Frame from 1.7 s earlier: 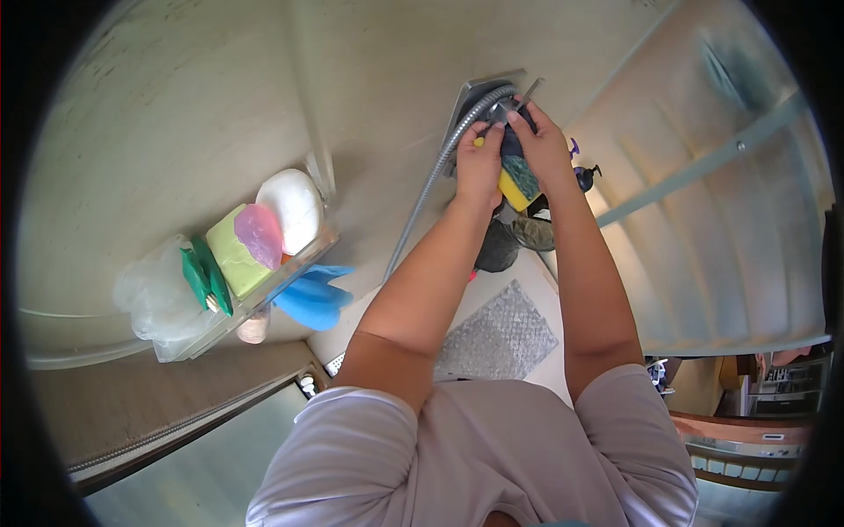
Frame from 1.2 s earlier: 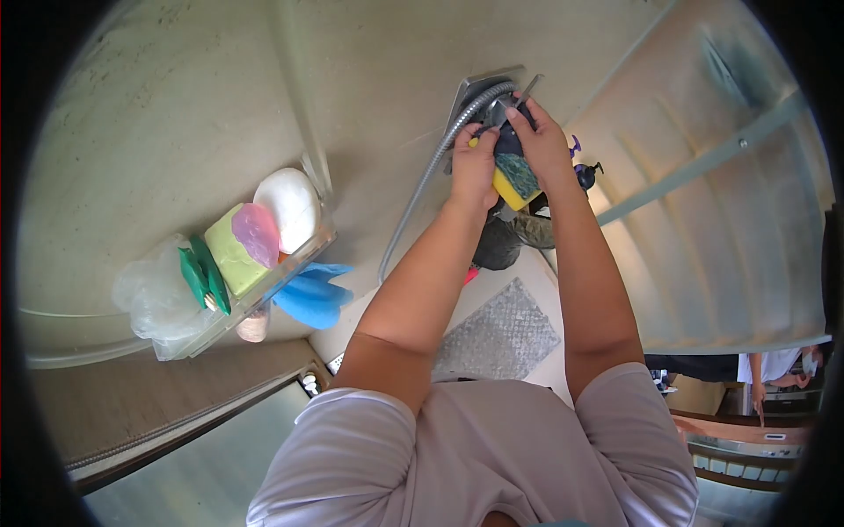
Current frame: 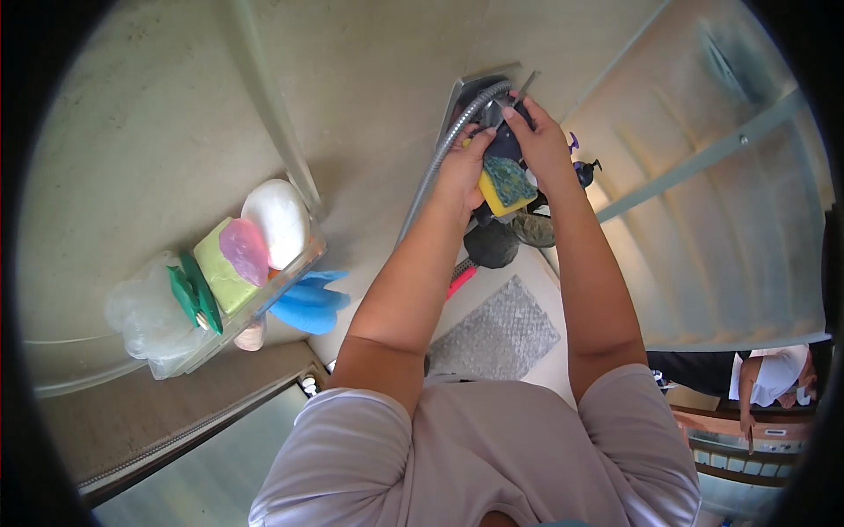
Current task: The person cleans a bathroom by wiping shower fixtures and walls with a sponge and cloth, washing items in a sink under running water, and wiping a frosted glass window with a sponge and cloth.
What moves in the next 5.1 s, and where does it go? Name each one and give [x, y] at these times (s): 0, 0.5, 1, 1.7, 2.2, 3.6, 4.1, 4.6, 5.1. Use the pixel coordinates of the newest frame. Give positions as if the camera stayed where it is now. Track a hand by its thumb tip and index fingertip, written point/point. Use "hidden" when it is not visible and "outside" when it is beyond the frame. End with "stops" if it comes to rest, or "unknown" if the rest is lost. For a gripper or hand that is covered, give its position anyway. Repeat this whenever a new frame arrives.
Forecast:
yellow and green sponge: [505, 184] [509, 180] [486, 148] [484, 241] [488, 195] [400, 306] [425, 289] [507, 242] [519, 187]
dark grey cloth: [502, 141] [505, 139] [504, 127] [501, 204] [528, 106] [473, 160] [470, 208] [484, 209] [503, 239]
left hand: [494, 129]/[483, 128] [495, 123]/[485, 120] [495, 128]/[492, 122] [491, 193]/[492, 182] [493, 127]/[490, 120] [418, 258]/[417, 251] [456, 221]/[454, 204] [475, 186]/[465, 193] [502, 168]/[509, 157]
right hand: [506, 110]/[510, 97] [505, 113]/[509, 99] [509, 108]/[508, 97] [516, 170]/[529, 151] [503, 99]/[541, 88] [497, 128]/[506, 130] [471, 212]/[478, 206] [518, 256]/[518, 219] [528, 171]/[517, 157]

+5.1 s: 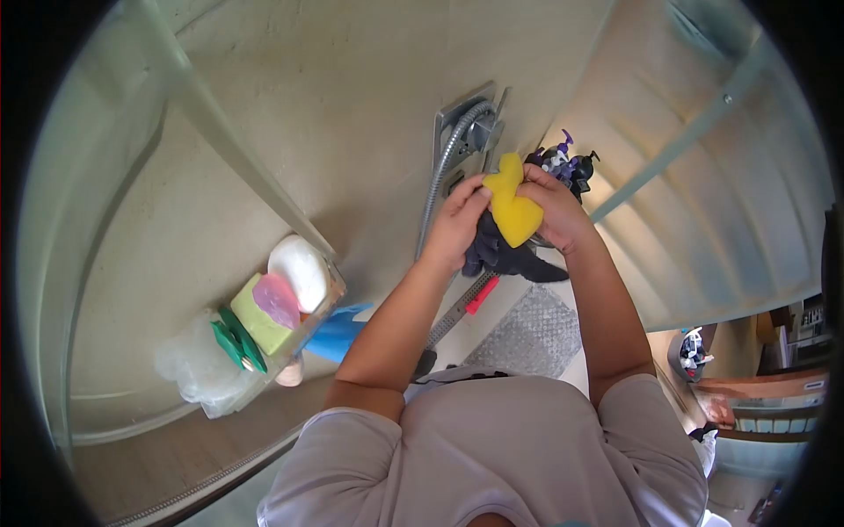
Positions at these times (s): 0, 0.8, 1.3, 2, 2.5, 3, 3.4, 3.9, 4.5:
yellow and green sponge: [512, 202] [506, 201] [498, 143] [478, 168] [481, 170] [480, 167] [486, 130] [475, 155] [526, 143]
dark grey cloth: [504, 253] [496, 227] [489, 241] [474, 215] [471, 215] [471, 213] [471, 205] [467, 211] [496, 206]
left hand: [491, 188]/[496, 175] [498, 209]/[494, 190] [491, 173]/[481, 155] [472, 162]/[481, 145] [469, 164]/[480, 143] [468, 162]/[479, 146] [467, 163]/[478, 147] [468, 162]/[480, 146] [487, 119]/[501, 139]
right hand: [517, 185]/[505, 172] [519, 193]/[509, 181] [496, 160]/[501, 125] [490, 179]/[474, 156] [494, 180]/[475, 158] [494, 173]/[478, 153] [490, 157]/[484, 136] [485, 165]/[479, 145] [518, 153]/[519, 131]

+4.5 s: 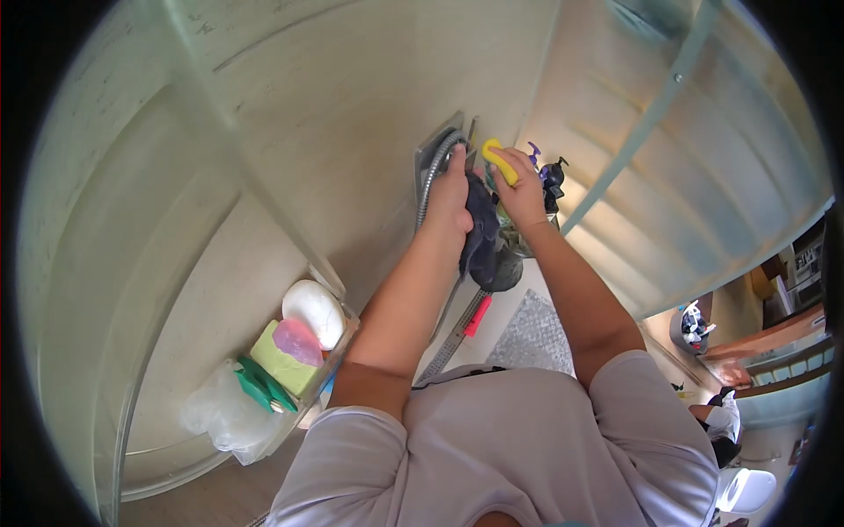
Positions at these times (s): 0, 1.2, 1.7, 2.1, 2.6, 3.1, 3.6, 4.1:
yellow and green sponge: [498, 163] [480, 159] [490, 153] [464, 162] [499, 143] [473, 185] [495, 174] [446, 343]
dark grey cloth: [480, 227] [478, 230] [475, 218] [482, 226] [476, 212] [469, 230] [469, 288] [457, 375]
left hand: [459, 147]/[475, 164] [455, 147]/[475, 156] [450, 148]/[474, 158] [452, 150]/[476, 152] [452, 143]/[475, 160] [444, 165]/[466, 175] [442, 234]/[456, 232] [448, 341]/[444, 338]
right hand: [492, 174]/[490, 154] [476, 161]/[479, 148] [483, 160]/[486, 145] [481, 175]/[467, 155] [499, 148]/[487, 136] [470, 184]/[462, 174] [491, 178]/[494, 164] [483, 322]/[472, 317]

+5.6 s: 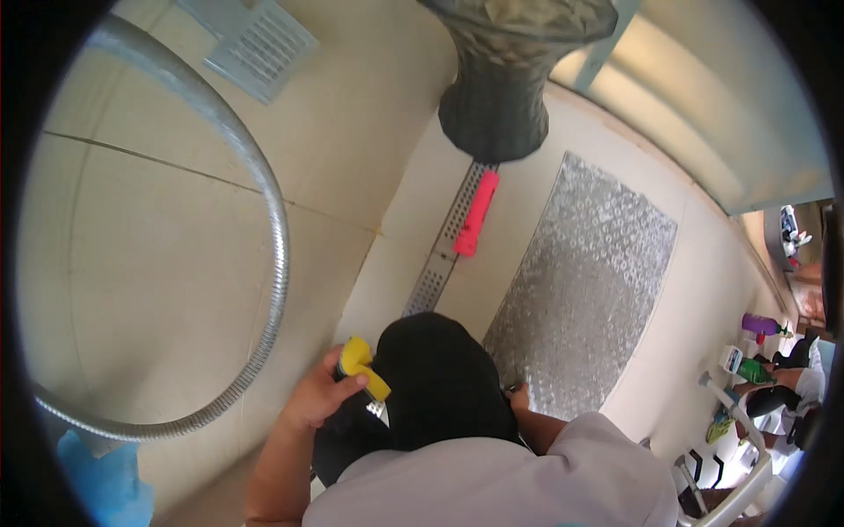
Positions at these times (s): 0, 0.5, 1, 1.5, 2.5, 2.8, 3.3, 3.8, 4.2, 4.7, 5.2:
yellow and green sponge: [361, 368] [334, 368] [313, 341] [323, 339] [300, 374] [291, 388] [281, 408] [279, 407] [280, 401] [157, 482] outside
dark grey cloth: [353, 402] [338, 400] [321, 332] [331, 380] [306, 438] [307, 454] [300, 459] [301, 459] [300, 452] [190, 504] [254, 513]
pink bottle: [476, 213] [476, 213] [466, 221] outside outside stops
left hand: [368, 379]/[366, 354] [337, 375]/[336, 350] [325, 353]/[304, 321] [344, 357]/[325, 317] [321, 396]/[294, 349] [311, 417]/[293, 362] [301, 432]/[281, 382] [298, 431]/[277, 382] [293, 424]/[277, 375] [158, 492]/[142, 463] outside/[205, 526]
right hand: [506, 387]/[518, 381] [458, 194]/[460, 206] [461, 222]/[473, 225] outside outside unknown

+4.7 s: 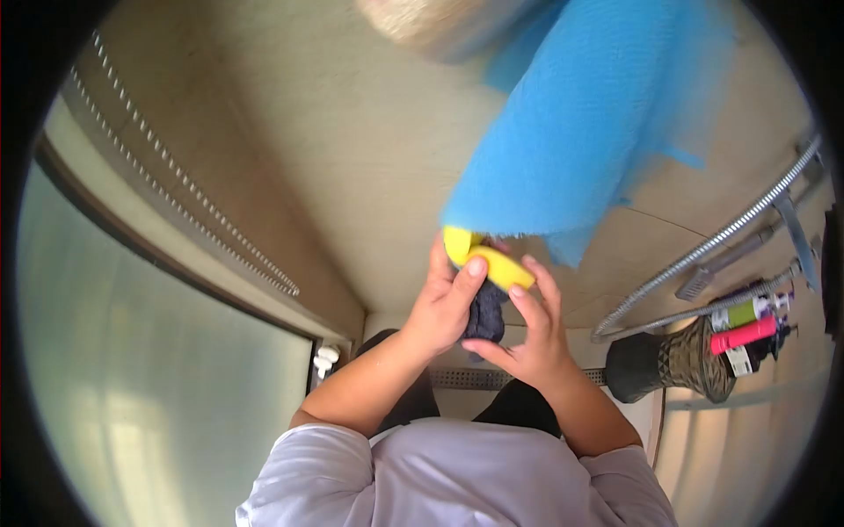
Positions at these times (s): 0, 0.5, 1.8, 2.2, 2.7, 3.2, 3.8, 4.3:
yellow and green sponge: [484, 258] [335, 285] [185, 241] [197, 229] [225, 231] [251, 233] [128, 297] [57, 337]
dark grey cloth: [484, 311] [381, 343] hidden [392, 274] [361, 277] [318, 222] [275, 126] [51, 159]
left hand: [479, 262]/[482, 227] [341, 295]/[331, 280] [203, 229]/[156, 216] [212, 228]/[202, 200] [233, 230]/[239, 228] [249, 225]/[247, 214] [148, 300]/[112, 288] [65, 336]/[42, 312]
right hand: [473, 339]/[517, 285] [391, 353]/[377, 335] [236, 190]/[215, 157] [412, 269]/[388, 235] [375, 291]/[365, 284] [288, 147]/[276, 99] [258, 156]/[256, 109] unknown

